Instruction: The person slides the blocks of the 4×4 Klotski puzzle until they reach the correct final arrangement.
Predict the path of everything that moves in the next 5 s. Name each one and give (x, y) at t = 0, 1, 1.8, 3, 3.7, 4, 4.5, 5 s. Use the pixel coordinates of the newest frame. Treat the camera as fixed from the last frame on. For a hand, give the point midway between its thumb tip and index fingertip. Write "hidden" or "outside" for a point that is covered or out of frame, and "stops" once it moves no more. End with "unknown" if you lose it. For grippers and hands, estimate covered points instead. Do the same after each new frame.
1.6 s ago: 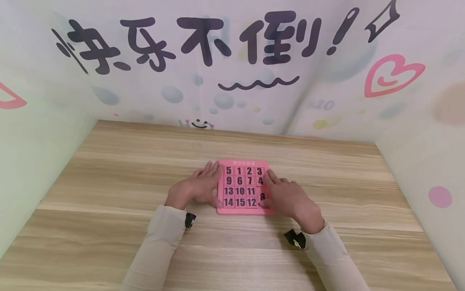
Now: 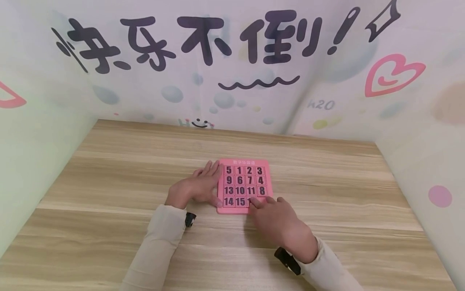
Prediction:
pink number 12 tile: (252, 202) (261, 202) stops
pink number 15 tile: (240, 202) (240, 202) (240, 202) (244, 202) (244, 201) (246, 201) (248, 201) (251, 201)
right hand: (253, 212) (265, 212) (251, 208) (253, 216) (253, 215) (245, 209) (244, 212) (249, 212)

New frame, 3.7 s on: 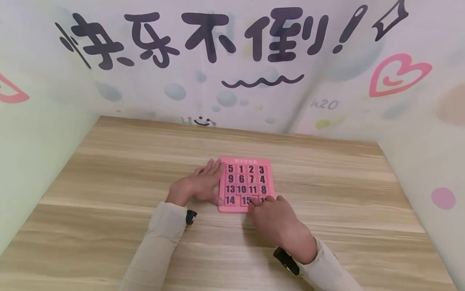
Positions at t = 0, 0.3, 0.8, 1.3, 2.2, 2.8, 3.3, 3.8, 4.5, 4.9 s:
pink number 14 tile: (230, 200) (230, 200) (230, 200) (230, 200) (230, 199) (238, 200) (241, 200) hidden hidden hidden
right hand: (255, 215) (247, 208) (246, 211) (251, 212) (230, 210) (238, 211) (241, 210) (224, 204) stops

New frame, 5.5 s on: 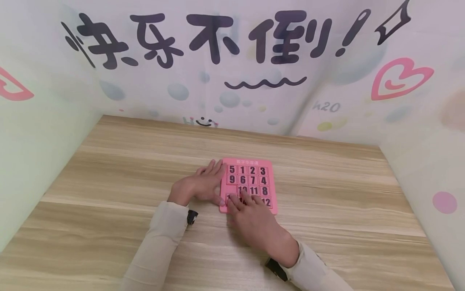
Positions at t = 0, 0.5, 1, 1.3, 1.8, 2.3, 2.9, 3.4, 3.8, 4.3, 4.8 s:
pink number 9 tile: (232, 179) (232, 179) (232, 179) (232, 179) (232, 179) (232, 180) (232, 183) (232, 185) (232, 186) stops
right hand: (227, 210) (227, 211) (227, 212) (230, 206) (226, 194) (226, 195) (225, 195) (230, 195) (230, 196) stops

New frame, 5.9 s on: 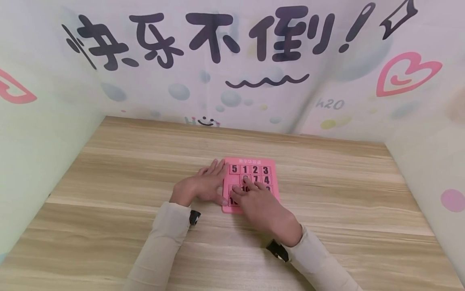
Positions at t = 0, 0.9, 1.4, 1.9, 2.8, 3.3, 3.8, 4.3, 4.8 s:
pink number 5 tile: (234, 169) (234, 170) (234, 174) (234, 177) stops
right hand: (234, 198) (229, 187) (228, 189) (228, 192) (235, 185) (235, 185) (230, 190) (238, 184) (235, 184)

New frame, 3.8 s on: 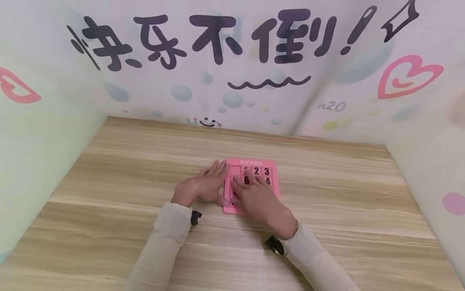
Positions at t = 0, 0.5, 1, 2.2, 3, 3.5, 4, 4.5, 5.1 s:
pink number 1 tile: (246, 171) (246, 170) (244, 170) (236, 170) stops
pink number 2 tile: (256, 171) (256, 171) (256, 171) (256, 171) (256, 170) (254, 170) (250, 170) (247, 170) (246, 171)
right hand: (231, 191) (239, 184) (237, 185) (242, 181) (248, 183) (246, 182) unknown

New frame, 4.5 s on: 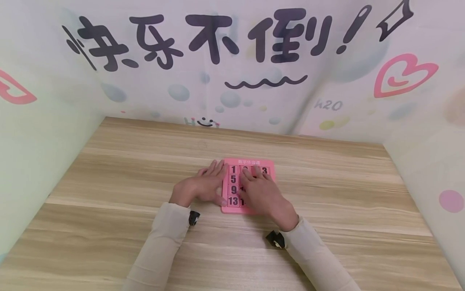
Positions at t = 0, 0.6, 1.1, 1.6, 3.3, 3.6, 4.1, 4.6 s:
pink number 3 tile: (264, 171) (264, 171) (264, 171) (264, 170) (258, 170) stops
right hand: (237, 182) (235, 184) (250, 180) (259, 180) (251, 184) (249, 183) (246, 181) (245, 181)

